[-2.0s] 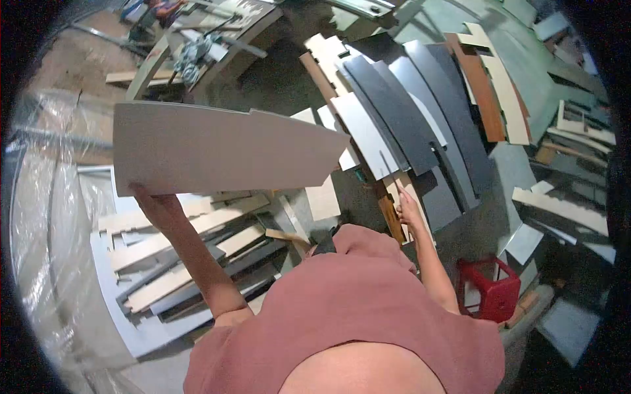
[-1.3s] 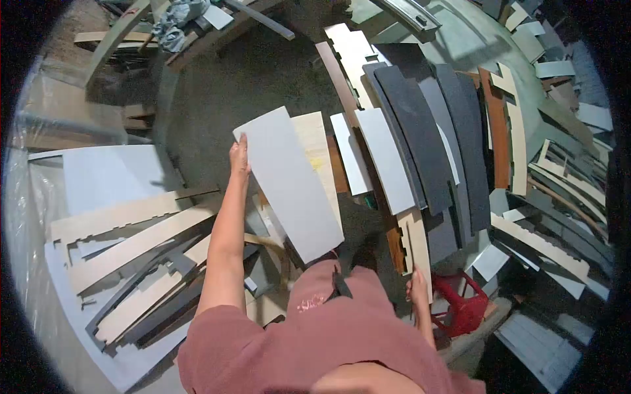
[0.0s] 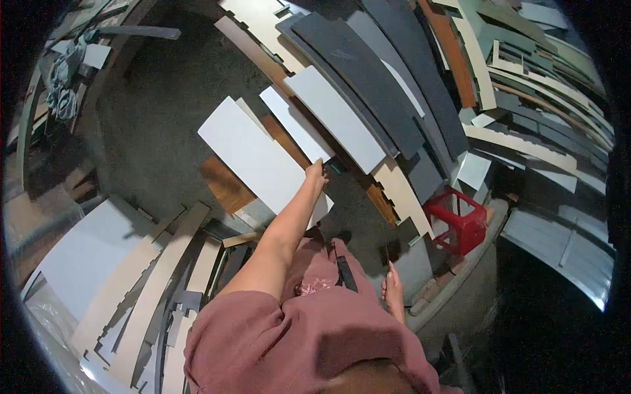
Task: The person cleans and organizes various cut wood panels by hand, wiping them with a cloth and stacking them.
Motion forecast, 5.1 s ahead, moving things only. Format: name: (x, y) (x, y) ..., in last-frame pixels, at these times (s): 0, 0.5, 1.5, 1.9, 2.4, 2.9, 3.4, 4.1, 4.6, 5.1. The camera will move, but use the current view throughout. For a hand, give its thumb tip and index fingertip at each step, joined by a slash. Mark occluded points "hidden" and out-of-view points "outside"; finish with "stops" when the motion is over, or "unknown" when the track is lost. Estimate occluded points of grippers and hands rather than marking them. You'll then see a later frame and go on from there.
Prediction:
small white rectangular panel: (297, 124) (296, 122) (292, 161) (349, 177) (422, 223) (429, 252) (422, 255) (439, 253) (406, 224) (433, 250)
flat metal file blade: (386, 246) (387, 245) (425, 223) (444, 283) (439, 305) (521, 218) (498, 204) (499, 218) (487, 282) (518, 198)
left hand: (322, 157)/(323, 164) (321, 153)/(316, 158) (291, 212)/(294, 197) (384, 238)/(383, 210) (436, 287)/(450, 274) (437, 299)/(448, 283) (434, 305)/(442, 284) (445, 287)/(443, 259) (409, 269)/(407, 230) (443, 265)/(448, 246)
right hand: (390, 272)/(391, 264) (392, 273)/(393, 263) (439, 251)/(438, 235) (465, 286)/(470, 284) (464, 289)/(470, 297) (516, 241)/(520, 225) (496, 238)/(488, 217) (487, 255)/(483, 210) (491, 285)/(501, 276) (503, 226)/(514, 215)

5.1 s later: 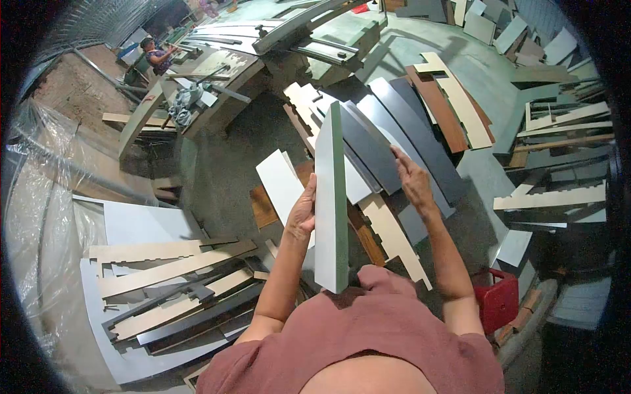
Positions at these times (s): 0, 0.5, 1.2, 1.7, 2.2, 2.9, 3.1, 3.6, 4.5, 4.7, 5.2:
small white rectangular panel: (331, 195) (312, 158) (292, 216) (289, 190) stops
flat metal file blade: (373, 128) (370, 183) (391, 198) (377, 222) (377, 226) (392, 243) (394, 249) (397, 254) (498, 283) (512, 278) (519, 268)
wide white panel with rounded corner: (355, 182) (355, 182) (355, 182) (355, 182) (355, 182) (304, 127) (305, 123) (332, 149) (356, 171) stops
left hand: (306, 174)/(324, 175) (285, 173)/(291, 171) (276, 211)/(283, 212) (278, 183)/(283, 189) (283, 187)/(274, 192) (347, 169)/(342, 179) (346, 163)/(344, 166) (351, 173)/(352, 181) (417, 243)/(417, 249) (422, 253)/(422, 258) (427, 198)/(425, 204)
right hand: (396, 171)/(393, 151) (393, 223)/(392, 208) (398, 222)/(401, 211) (374, 238)/(380, 232) (370, 243)/(379, 236) (378, 271)/(388, 266) (378, 278)/(388, 274) (384, 282)/(393, 276) (494, 302)/(496, 293) (510, 301)/(512, 293) (519, 290)/(519, 283)

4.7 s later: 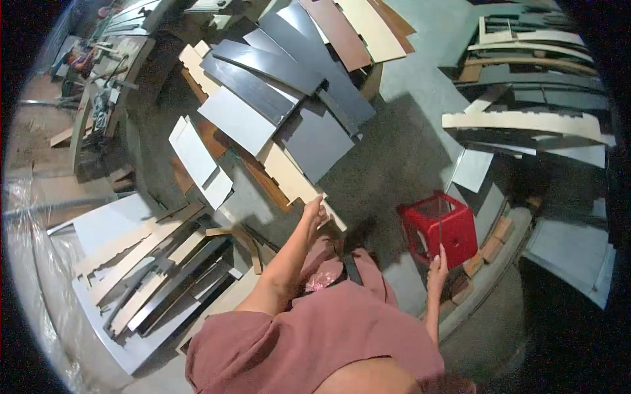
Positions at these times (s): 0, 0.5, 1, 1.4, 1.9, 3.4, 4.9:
flat metal file blade: (440, 225) (447, 213) (436, 102) (427, 67) (385, 17) (329, 37) (310, 18)
dark grey rectangular panel: (268, 65) (268, 65) (270, 69) (262, 70) (227, 71) (285, 84) (285, 65)
left hand: (319, 194)/(321, 199) (316, 131)/(321, 136) (312, 83)/(314, 92) (284, 83)/(284, 88) (204, 35)/(198, 50) (249, 57)/(228, 63) (279, 23)/(264, 28)
right hand: (436, 255)/(441, 243) (448, 243)/(450, 232) (462, 136)/(459, 132) (454, 87)/(448, 81) (421, 26)/(411, 24) (347, 40)/(342, 42) (361, 26)/(344, 23)

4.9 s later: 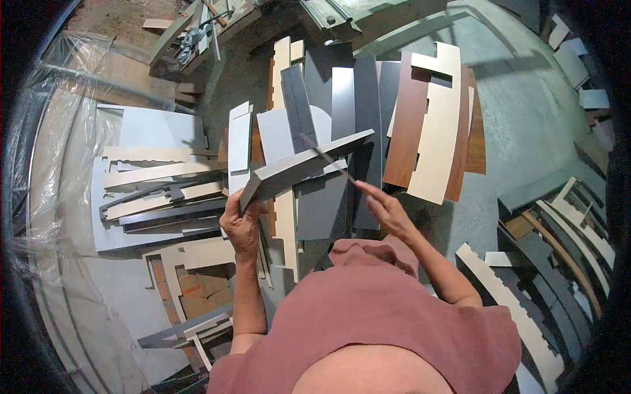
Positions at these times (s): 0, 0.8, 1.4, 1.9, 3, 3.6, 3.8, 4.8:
flat metal file blade: (330, 162) (426, 163) (355, 149) (375, 138) (382, 129) (345, 139) (294, 131) (323, 123)
dark grey rectangular panel: (308, 167) (299, 101) (264, 130) (293, 177) (335, 153) (328, 183) (294, 172) (248, 137)
left hand: (258, 201)/(252, 190) (314, 116)/(307, 114) (225, 147)/(237, 143) (223, 182)/(234, 175) (303, 228)/(293, 211) (311, 238)/(281, 221) (287, 224)/(252, 198) (249, 152)/(233, 145)
right hand: (369, 200)/(360, 183) (437, 191)/(435, 180) (390, 207)/(387, 186) (376, 166)/(377, 142) (370, 153)/(359, 147) (330, 142)/(330, 154) (283, 136)/(290, 145) (318, 148)/(324, 156)

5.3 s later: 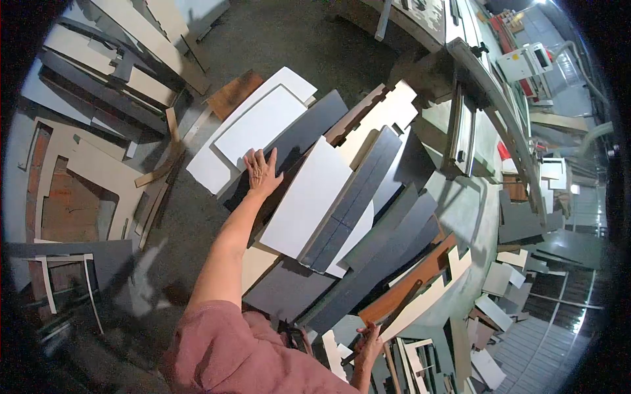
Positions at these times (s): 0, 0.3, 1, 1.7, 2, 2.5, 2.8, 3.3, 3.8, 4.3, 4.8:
flat metal file blade: (399, 308) (384, 320) (365, 329) (380, 338) (394, 357) (409, 356) (412, 355) (417, 354) (402, 344) (417, 344) outside
dark grey rectangular panel: (288, 143) (293, 146) (299, 167) stops
long dark grey notched panel: (380, 234) (380, 234) (380, 234) (380, 234) (380, 239) (345, 315) (335, 370) (334, 367) (326, 342) (377, 387) outside
left hand: (279, 175)/(274, 148) (281, 175)/(274, 154) (316, 257)/(307, 245) (366, 275)/(355, 259) (368, 270)/(357, 259) (392, 327)/(384, 321) (381, 381)/(372, 376) (395, 382)/(396, 378) unknown
right hand: (380, 326)/(368, 323) (373, 332)/(360, 329) (352, 348)/(343, 346) (372, 356)/(364, 352) (382, 371)/(374, 368) (397, 371)/(389, 365) (397, 371)/(393, 365) (394, 371)/(402, 359) (386, 360)/(391, 353) (402, 357)/(408, 352) outside

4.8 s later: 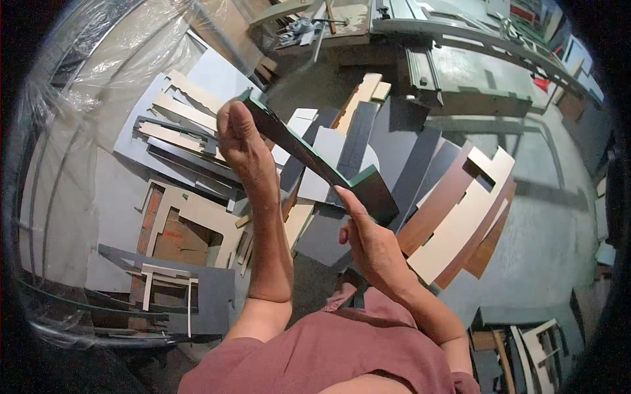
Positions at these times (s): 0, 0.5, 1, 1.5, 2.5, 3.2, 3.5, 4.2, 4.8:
flat metal file blade: (301, 161) (327, 171) (344, 172) (360, 185) (355, 156) (428, 161) (444, 172) (399, 182) (423, 177)
long dark grey notched panel: (325, 172) (334, 176) (340, 175) (342, 169) (277, 147) (250, 173) (256, 174) (259, 173) (275, 194)
left hand: (235, 103)/(249, 106) (240, 114)/(249, 113) (283, 118)/(282, 116) (365, 197)/(342, 176) (322, 167)/(318, 160) (200, 204)/(209, 177) (193, 223)/(213, 178) (180, 208)/(204, 160) (208, 204)/(246, 176)
right hand: (355, 238)/(349, 189) (364, 235)/(361, 199) (383, 236)/(380, 206) (394, 228)/(390, 202) (384, 205)/(376, 178) (423, 197)/(412, 187) (435, 200)/(413, 194) (388, 243)/(373, 225) (415, 220)/(401, 214)

